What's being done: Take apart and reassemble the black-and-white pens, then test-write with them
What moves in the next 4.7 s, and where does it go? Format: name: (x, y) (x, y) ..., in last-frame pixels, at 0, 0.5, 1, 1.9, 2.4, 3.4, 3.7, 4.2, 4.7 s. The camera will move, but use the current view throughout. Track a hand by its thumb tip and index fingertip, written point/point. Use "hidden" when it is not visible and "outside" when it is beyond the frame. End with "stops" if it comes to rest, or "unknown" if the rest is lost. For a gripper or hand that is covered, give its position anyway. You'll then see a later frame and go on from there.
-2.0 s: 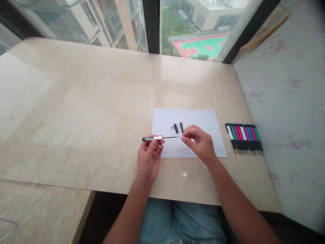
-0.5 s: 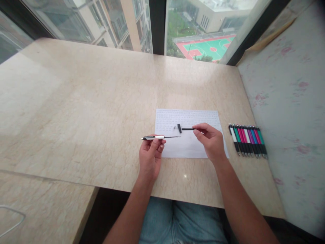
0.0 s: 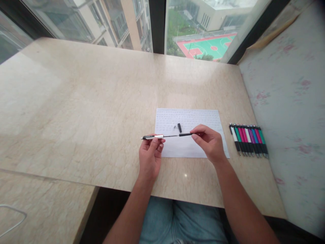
white and black pen body: (155, 137) (160, 138) (162, 139) (165, 139) (164, 139) (159, 138) (158, 138) (153, 137) (160, 138)
thin black pen tube: (185, 134) (175, 138) (177, 138) (179, 141) (177, 141) (174, 137) (173, 137) (167, 135) hidden
black rubber pen grip: (179, 127) (179, 127) (179, 127) (179, 127) (179, 127) (179, 127) (180, 127) (184, 131) (174, 138)
left hand: (158, 138)/(156, 137) (163, 140)/(160, 137) (165, 140)/(162, 138) (168, 141)/(165, 139) (166, 141)/(164, 138) (161, 139)/(160, 138) (160, 139)/(159, 138) (155, 137)/(154, 137) (162, 139)/(160, 138)
right hand: (193, 136)/(191, 134) (183, 140)/(181, 139) (182, 139)/(183, 143) (184, 139)/(182, 148) (181, 141)/(181, 145) (186, 131)/(185, 134) (185, 131)/(185, 132) (191, 133)/(192, 131) (181, 140)/(183, 138)

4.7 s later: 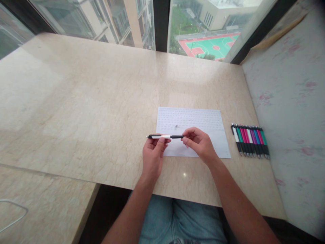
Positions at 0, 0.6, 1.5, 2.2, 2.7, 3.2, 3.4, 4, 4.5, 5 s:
silver pen tip cone: (176, 126) (176, 126) (181, 128) (185, 131) (182, 133) (181, 133) (181, 133) (181, 133) (182, 135) (183, 136)
right hand: (183, 139)/(185, 137) (182, 130)/(180, 124) (185, 129)/(182, 124) (187, 130)/(188, 131) (184, 132)/(185, 134) (183, 133)/(184, 135) (184, 133)/(184, 134) (181, 136)/(181, 131) (184, 135)/(182, 131) (188, 133)/(182, 135)

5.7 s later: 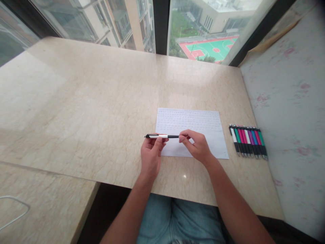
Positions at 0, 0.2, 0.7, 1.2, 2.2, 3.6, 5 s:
white and black pen body: (159, 136) (160, 137) (160, 137) (167, 137) (202, 119) (206, 119) (198, 135)
black rubber pen grip: (173, 137) (173, 137) (173, 138) (180, 135) (191, 129) (193, 129) (185, 129)
silver pen tip cone: (180, 137) (180, 137) hidden hidden (186, 135) (188, 133) (178, 126)
left hand: (161, 137)/(160, 136) (161, 137)/(160, 135) (162, 138)/(160, 136) (172, 143)/(169, 144) (168, 146)/(171, 144) (167, 145)/(169, 144) (170, 149)/(173, 145)
right hand: (181, 138)/(180, 141) (181, 137)/(181, 142) (181, 137)/(184, 146) (171, 151)/(173, 148) (195, 126)/(211, 111) (198, 125)/(215, 111) (180, 128)/(181, 128)

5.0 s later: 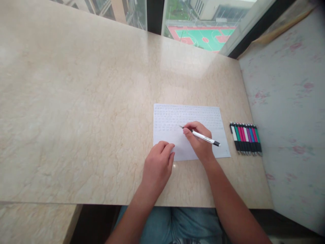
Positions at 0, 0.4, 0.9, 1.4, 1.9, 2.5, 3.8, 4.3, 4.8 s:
white and black pen body: (206, 138) (203, 137) (202, 138) (204, 138) (204, 138) (215, 135) (203, 125) (198, 132) (233, 132)
black rubber pen grip: (189, 130) (188, 131) (188, 132) (191, 132) (190, 133) (193, 127) (200, 145) (204, 144) (237, 144)
silver pen tip cone: (181, 127) (179, 130) (179, 130) (181, 130) (181, 131) (186, 125) (199, 153) hidden hidden
right hand: (185, 129)/(184, 129) (182, 126)/(183, 133) (181, 127)/(183, 134) (184, 126)/(185, 134) (184, 126)/(185, 134) (198, 124)/(192, 126) (201, 133)/(204, 115) (201, 140)/(202, 139) (237, 142)/(234, 141)

